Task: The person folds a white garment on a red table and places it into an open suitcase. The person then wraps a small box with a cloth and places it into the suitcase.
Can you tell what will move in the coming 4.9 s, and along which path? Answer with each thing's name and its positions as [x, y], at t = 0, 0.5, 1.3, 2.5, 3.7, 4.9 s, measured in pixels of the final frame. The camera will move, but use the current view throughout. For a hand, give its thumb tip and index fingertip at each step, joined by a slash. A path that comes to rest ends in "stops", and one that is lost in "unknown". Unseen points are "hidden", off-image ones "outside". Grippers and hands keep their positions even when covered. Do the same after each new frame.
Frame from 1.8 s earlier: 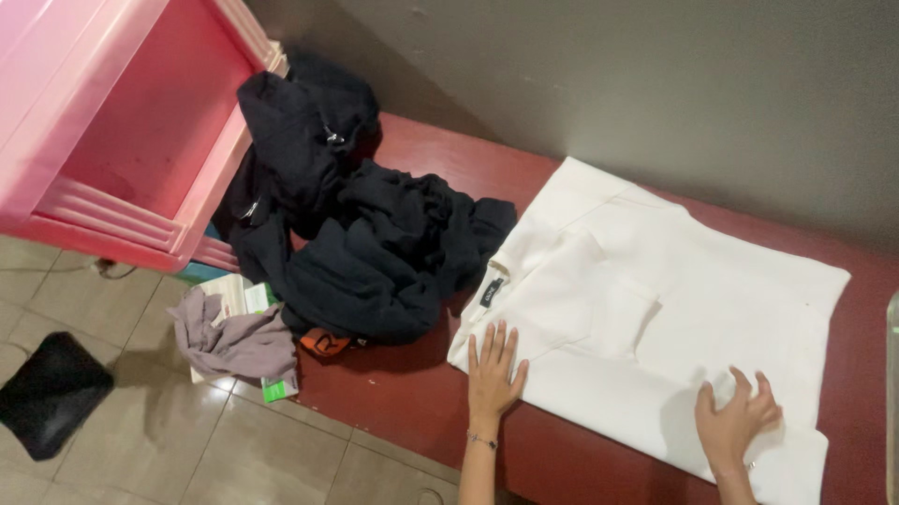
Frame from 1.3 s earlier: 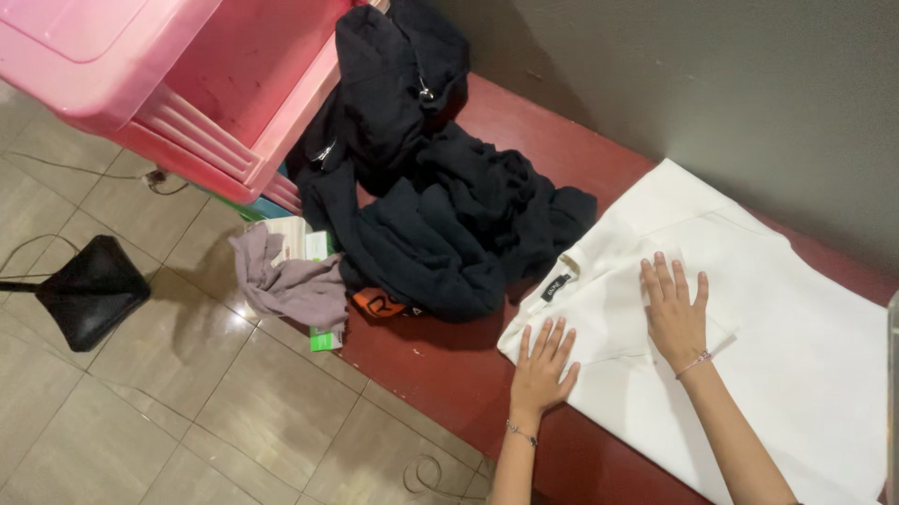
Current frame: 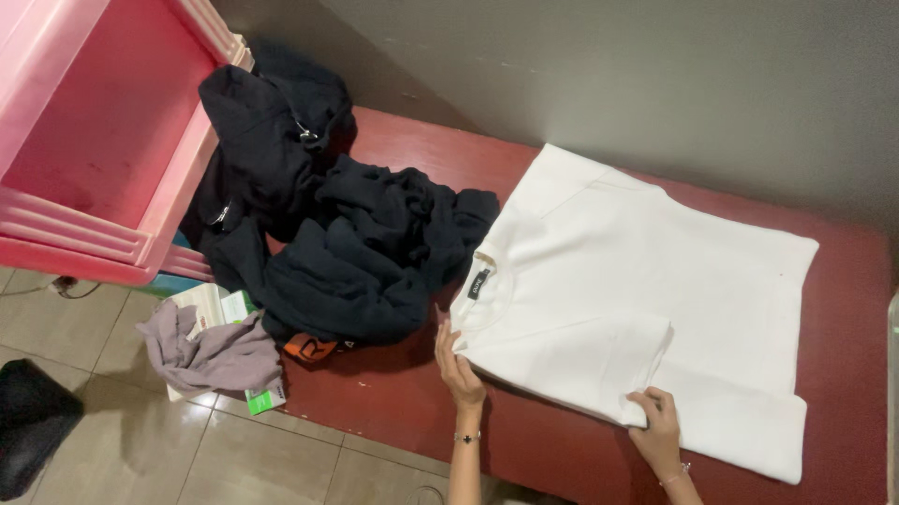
white t-shirt: [635, 309] [637, 315] [635, 308] [637, 344] [632, 325] [633, 360]
left hand: [460, 353]/[459, 329] [467, 345]/[451, 327] [599, 373]/[602, 337] [576, 370]/[562, 344] [547, 229]/[539, 199] [514, 287]/[502, 281]
right hand: [634, 420]/[630, 392] [640, 409]/[630, 397] [705, 394]/[734, 369] [709, 390]/[706, 373] [734, 294]/[744, 272] [769, 357]/[768, 342]

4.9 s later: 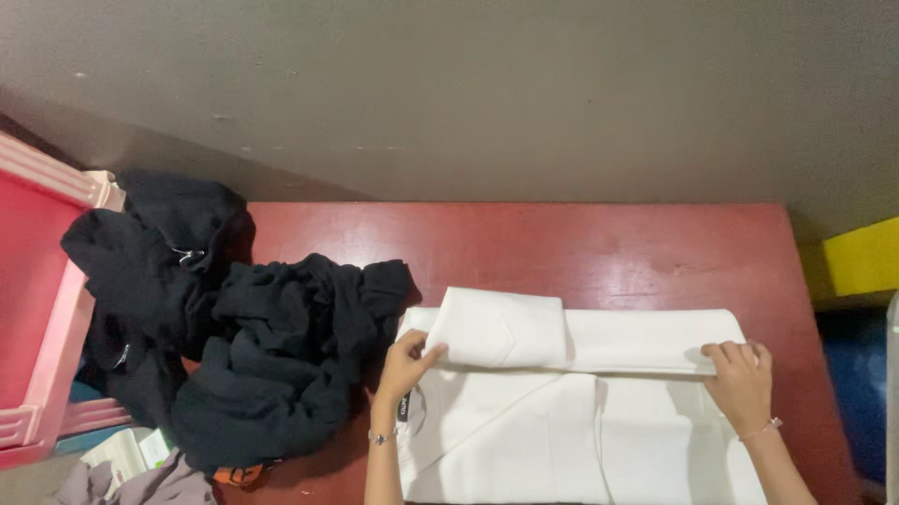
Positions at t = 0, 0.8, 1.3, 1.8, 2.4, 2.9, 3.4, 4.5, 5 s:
white t-shirt: [576, 400] [570, 421] [574, 422] [574, 429] [575, 433] [577, 432] [571, 429] [585, 448] [574, 444]
left hand: [443, 348]/[432, 343] [441, 440]/[430, 427] [470, 397]/[442, 347] [460, 470]/[477, 444] [516, 380]/[501, 348] [455, 371]/[430, 344] [458, 373]/[434, 344] [455, 422]/[440, 393] [441, 428]/[435, 395]
right hand: [710, 367]/[705, 352] [730, 416]/[710, 403] [702, 417]/[673, 392] [701, 437]/[682, 419] [624, 385]/[637, 351] [662, 381]/[691, 351] [661, 380]/[688, 349] [479, 497]/[471, 460] outside/[467, 490]

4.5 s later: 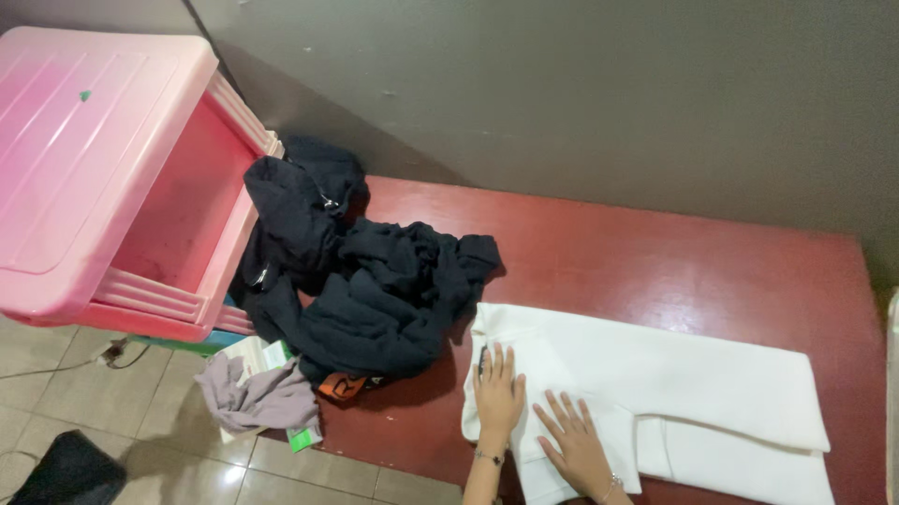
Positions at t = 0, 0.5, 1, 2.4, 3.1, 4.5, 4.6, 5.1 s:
white t-shirt: [643, 404] [634, 397] [632, 397] [642, 385] [650, 373] [650, 344] [642, 348] [638, 359]
left hand: [520, 375]/[509, 348] [509, 379]/[505, 349] [490, 370]/[497, 350] [525, 316]/[509, 310] [524, 319]/[511, 313] [528, 401]/[556, 389] [528, 402]/[555, 392] [533, 408]/[546, 409]
right hand: [541, 439]/[536, 405] [517, 473]/[532, 427] [618, 402]/[627, 393] [642, 325]/[658, 319] [643, 366]/[669, 344] [672, 502]/[660, 460] outside/[655, 461] outside/[655, 476]

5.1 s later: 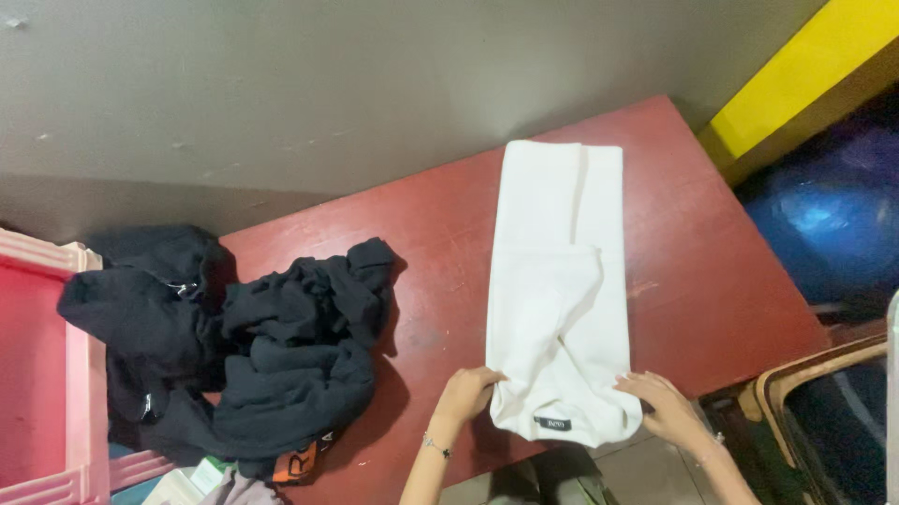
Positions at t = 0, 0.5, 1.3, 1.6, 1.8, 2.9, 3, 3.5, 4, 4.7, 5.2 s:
white t-shirt: [560, 292] [564, 271] [560, 270] [562, 265] [559, 267] [524, 278] [524, 278] [522, 276] [525, 276] stops
left hand: [492, 385]/[504, 378] [495, 297]/[496, 291] [509, 270]/[493, 265] [499, 260]/[498, 262] [498, 264]/[493, 264] [493, 288]/[485, 287] [492, 289]/[488, 290] [495, 291]/[491, 286] [520, 291]/[497, 282] [529, 293]/[524, 274] [462, 316]/[475, 295]
right hand: [642, 410]/[618, 384] [644, 293]/[635, 296] [621, 281]/[629, 296] [631, 265]/[623, 275] [614, 263]/[619, 275] [540, 279]/[540, 262] [542, 275]/[540, 263] [553, 268]/[552, 262] [547, 271]/[544, 262] [548, 282]/[549, 254] [610, 271]/[587, 256]

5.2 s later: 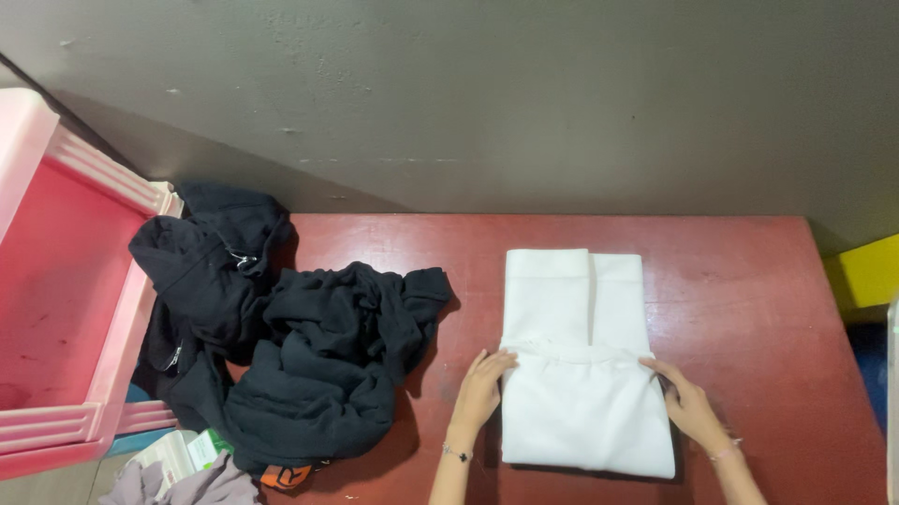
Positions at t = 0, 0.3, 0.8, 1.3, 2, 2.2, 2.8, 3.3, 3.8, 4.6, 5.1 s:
white t-shirt: [580, 363] [580, 363] [576, 361] [568, 334] [572, 343] [570, 346] [571, 347] [570, 349] [576, 350] [573, 398] [569, 426]
left hand: [493, 379]/[515, 363] [495, 389]/[516, 361] [496, 383]/[508, 360] [499, 349]/[496, 358] [529, 333]/[514, 308] [557, 328]/[543, 297] [559, 331]/[517, 295] [550, 326]/[518, 298] [542, 328]/[519, 298] [522, 382]/[522, 340] [517, 399]/[516, 351]
right hand: [667, 388]/[647, 360] [651, 402]/[639, 367] [637, 401]/[632, 366] [640, 353]/[636, 361] [614, 336]/[636, 310] [573, 335]/[582, 303] [576, 336]/[587, 304] [576, 338]/[586, 307] [639, 349]/[663, 326] [632, 400]/[646, 393] [634, 451]/[645, 449]

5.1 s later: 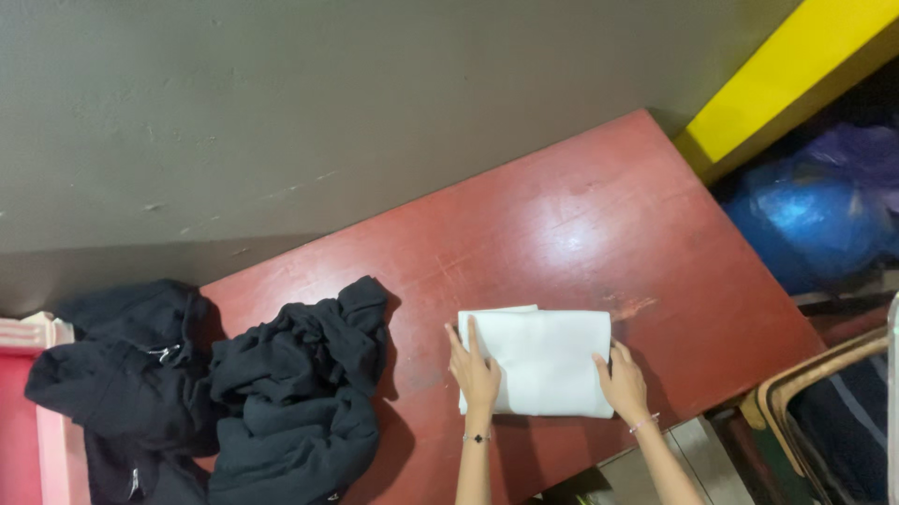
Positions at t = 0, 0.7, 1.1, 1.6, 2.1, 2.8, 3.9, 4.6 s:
white t-shirt: [537, 362] [561, 382] [615, 400] [727, 429] [884, 464] [839, 455] [845, 468] [885, 461]
left hand: [485, 360]/[467, 319] [504, 367]/[486, 337] [562, 374]/[555, 339] [661, 381]/[661, 340] [818, 395]/[824, 354] [770, 393]/[789, 375] [795, 412]/[792, 380] outside
right hand: [595, 357]/[604, 352] [623, 382]/[632, 382] [677, 410]/[671, 410] [786, 472]/[793, 457] outside [848, 497]/outside outside outside

